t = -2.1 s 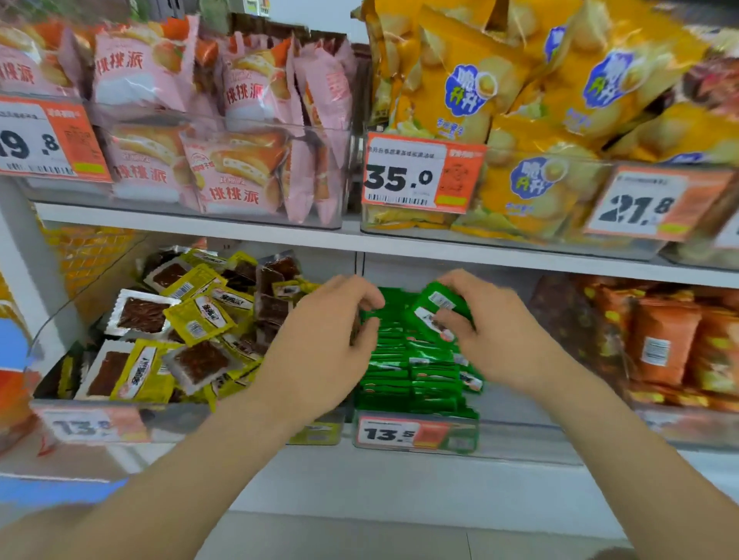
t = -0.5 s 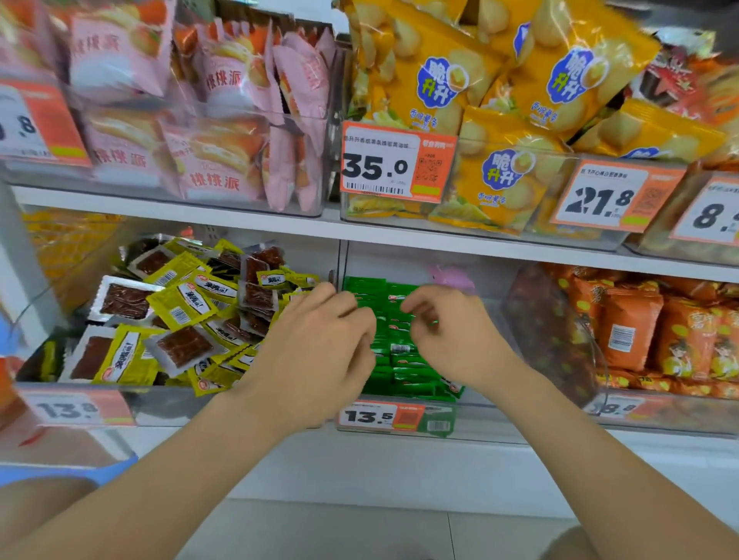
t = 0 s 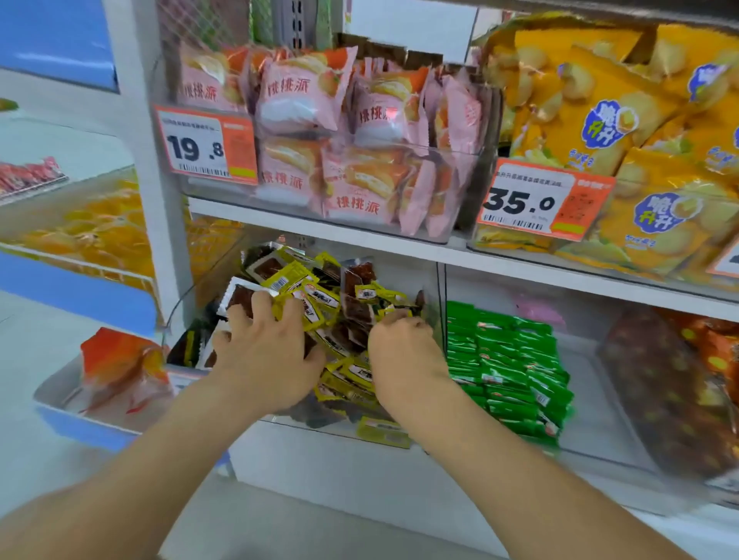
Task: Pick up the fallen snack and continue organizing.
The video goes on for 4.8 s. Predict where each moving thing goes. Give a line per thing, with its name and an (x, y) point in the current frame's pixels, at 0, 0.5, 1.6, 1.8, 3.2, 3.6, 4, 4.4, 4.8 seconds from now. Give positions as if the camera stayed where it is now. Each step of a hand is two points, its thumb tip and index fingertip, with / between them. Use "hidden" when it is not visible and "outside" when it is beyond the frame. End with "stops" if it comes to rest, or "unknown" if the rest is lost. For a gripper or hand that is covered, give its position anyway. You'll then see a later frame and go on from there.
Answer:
bunch of green snack packets: hidden hidden hidden hidden hidden (406, 332) (397, 298) (383, 315) (386, 303)
left hand: (321, 348)/(294, 315) (347, 327)/(361, 284) (423, 334)/(422, 294) (425, 334)/(423, 293) (395, 341)/(414, 324) (399, 334)/(412, 322) (388, 296)/(389, 274) (375, 319)/(375, 295) (348, 322)/(350, 274)
right hand: (404, 349)/(410, 311) (358, 317)/(362, 287) (474, 311)/(465, 301) (469, 312)/(456, 302) (463, 306)/(448, 300) (465, 309)/(449, 303) (425, 308)/(435, 284) (366, 333)/(374, 287) (391, 304)/(393, 277)

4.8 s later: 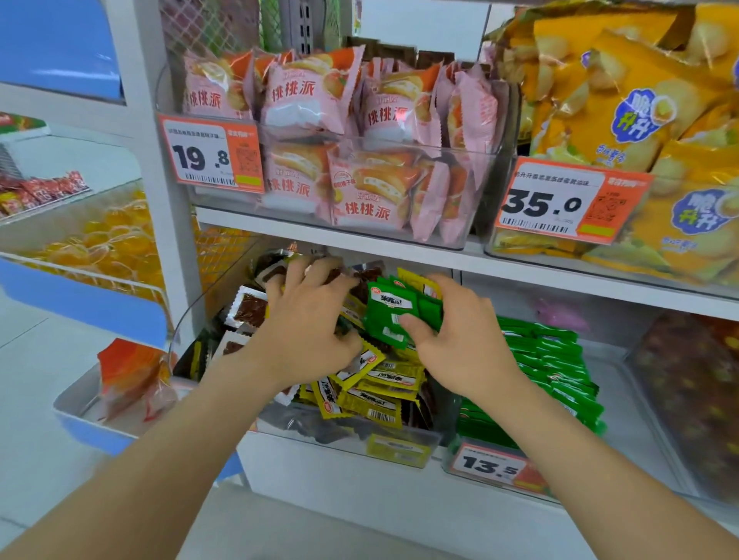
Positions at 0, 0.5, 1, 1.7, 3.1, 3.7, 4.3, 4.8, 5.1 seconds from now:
bunch of green snack packets: (398, 312) (361, 320) (344, 314) (340, 327) (336, 307) (407, 321) (519, 344) (594, 349) (620, 365)
yellow snack packet: (419, 283) (400, 298) hidden hidden hidden hidden hidden hidden hidden
left hand: (359, 333)/(361, 282) (355, 328)/(353, 298) (325, 318)/(321, 299) (327, 337)/(345, 293) (309, 295)/(308, 269) (362, 274)/(367, 274) (478, 349)/(506, 294) (564, 348)/(586, 297) (589, 364)/(611, 325)
right hand: (403, 313)/(406, 284) (385, 316)/(386, 302) (400, 342)/(399, 292) (366, 348)/(347, 304) (341, 329)/(339, 287) (362, 306)/(354, 302) (518, 361)/(513, 314) (593, 382)/(575, 318) (610, 378)/(599, 331)

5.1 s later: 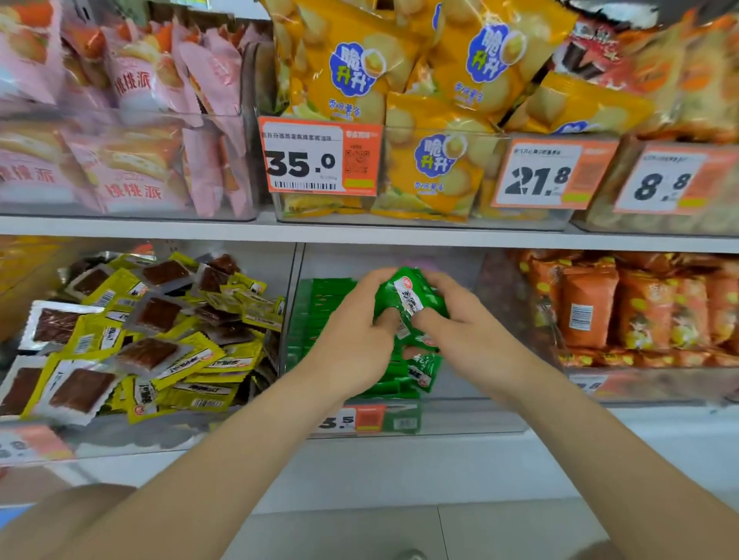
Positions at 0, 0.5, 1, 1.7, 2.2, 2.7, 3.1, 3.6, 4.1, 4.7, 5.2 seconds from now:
bunch of green snack packets: (409, 303) (432, 371) (417, 366) (413, 359) (418, 365) (419, 367) (419, 370) (419, 370) hidden hidden hidden
left hand: (392, 307)/(406, 269) (414, 412)/(397, 376) (409, 412)/(399, 374) (406, 413)/(398, 372) (407, 415)/(389, 378) (300, 316)/(298, 335) (47, 374)/(33, 364) (75, 384)/(74, 345) (131, 366)/(154, 315) (91, 392)/(73, 342) (73, 287)/(81, 295)
right hand: (413, 316)/(404, 277) (435, 370)/(437, 348) (439, 380)/(444, 357) (426, 379)/(433, 358) (428, 391)/(433, 337) (344, 321)/(317, 308) (118, 379)/(124, 322) (75, 388)/(81, 327) (216, 301)/(181, 268) (107, 362)/(117, 334) (134, 343)/(153, 323)

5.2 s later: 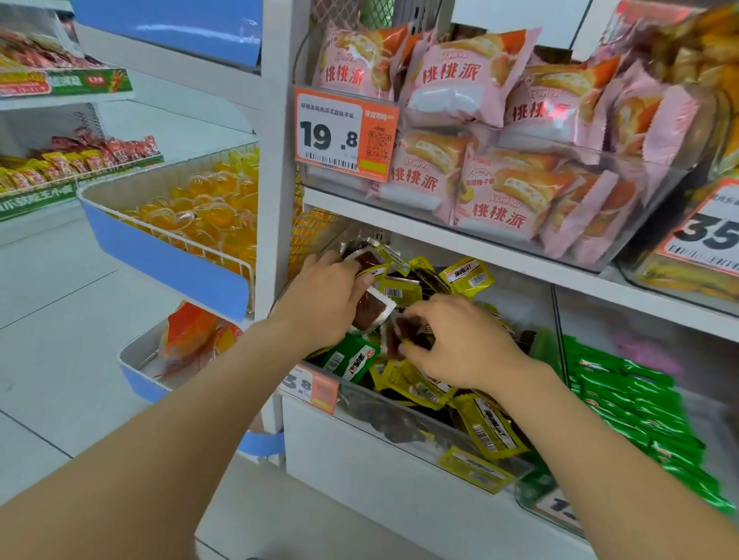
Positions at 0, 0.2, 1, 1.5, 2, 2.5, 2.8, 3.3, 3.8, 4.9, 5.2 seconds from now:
bunch of green snack packets: hidden hidden (352, 285) (348, 288) (314, 268) (359, 295) (375, 314) (361, 331) (351, 295) (309, 279) (307, 278)
left hand: (365, 274)/(358, 279) (341, 289)/(370, 244) (342, 272)/(350, 270) (358, 276)/(361, 267) (293, 260)/(301, 239) (347, 279)/(358, 264) (364, 298)/(373, 285) (343, 321)/(359, 310) (340, 282)/(346, 274) (293, 274)/(305, 252) (294, 273)/(305, 253)
right hand: (397, 342)/(407, 326) (427, 310)/(430, 294) (351, 373)/(341, 348) (367, 316)/(354, 302) (323, 352)/(303, 327) (407, 360)/(422, 333) (463, 301)/(456, 309) (392, 356)/(406, 330) (422, 296)/(423, 290) (328, 334)/(335, 316) (381, 313)/(367, 290)

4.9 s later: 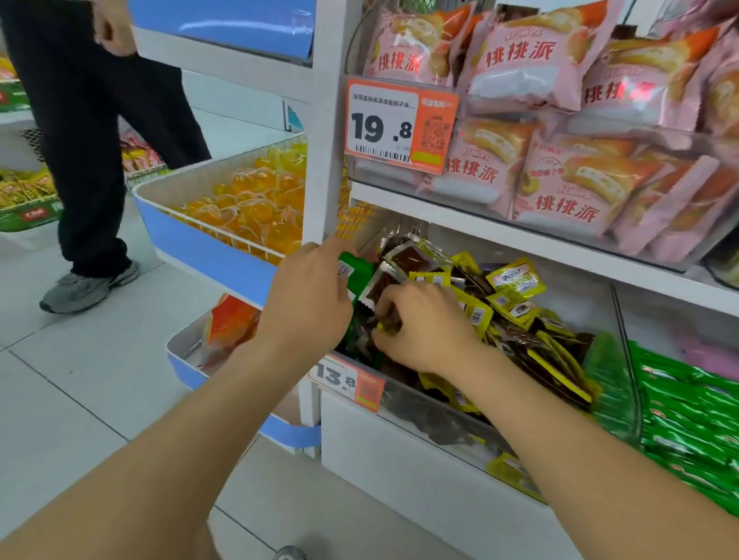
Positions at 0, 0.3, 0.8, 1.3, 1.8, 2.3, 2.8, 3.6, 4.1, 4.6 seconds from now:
bunch of green snack packets: (354, 275) (352, 274) (345, 279) (345, 280) (346, 270) (395, 290) (442, 303) (482, 324) (512, 331) (523, 323)
clear packet of brown snack: hidden hidden hidden hidden hidden (479, 342) (479, 342) (573, 311) hidden hidden
left hand: (339, 270)/(350, 247) (340, 269)/(351, 249) (328, 273)/(333, 244) (332, 273)/(333, 244) (333, 266)/(331, 240) (382, 277)/(391, 258) (427, 290)/(436, 272) (480, 312)/(488, 298) (495, 316)/(512, 299) (518, 314)/(518, 291)
right hand: (371, 331)/(378, 313) (426, 310)/(412, 286) (353, 353)/(345, 319) (339, 344)/(376, 324) (378, 301)/(391, 263) (471, 330)/(453, 279) (503, 366)/(501, 284) (559, 325)/(564, 290) (529, 352)/(534, 313) (560, 324)/(554, 294)

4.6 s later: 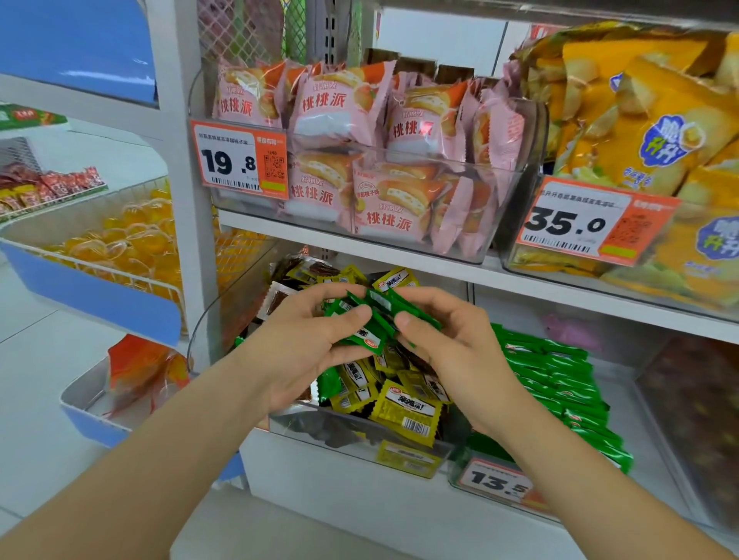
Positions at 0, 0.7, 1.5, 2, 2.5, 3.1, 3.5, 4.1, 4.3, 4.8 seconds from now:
bunch of green snack packets: (372, 320) (384, 319) (392, 318) (373, 319) (373, 314) (384, 318) (419, 326) (423, 329) (441, 331) (583, 377)
left hand: (367, 313)/(370, 293) (380, 335)/(371, 287) (354, 321)/(371, 280) (361, 339)/(371, 271) (346, 297)/(357, 266) (339, 299)/(361, 272) (392, 304)/(396, 286) (404, 289)/(438, 300) (424, 291)/(453, 304) (579, 331)/(553, 348)
right hand: (399, 317)/(392, 293) (411, 315)/(400, 298) (414, 328)/(419, 293) (389, 351)/(383, 295) (381, 359)/(385, 298) (403, 350)/(412, 322) (437, 344)/(431, 321) (425, 362)/(440, 284) (448, 371)/(455, 292) (581, 401)/(571, 353)

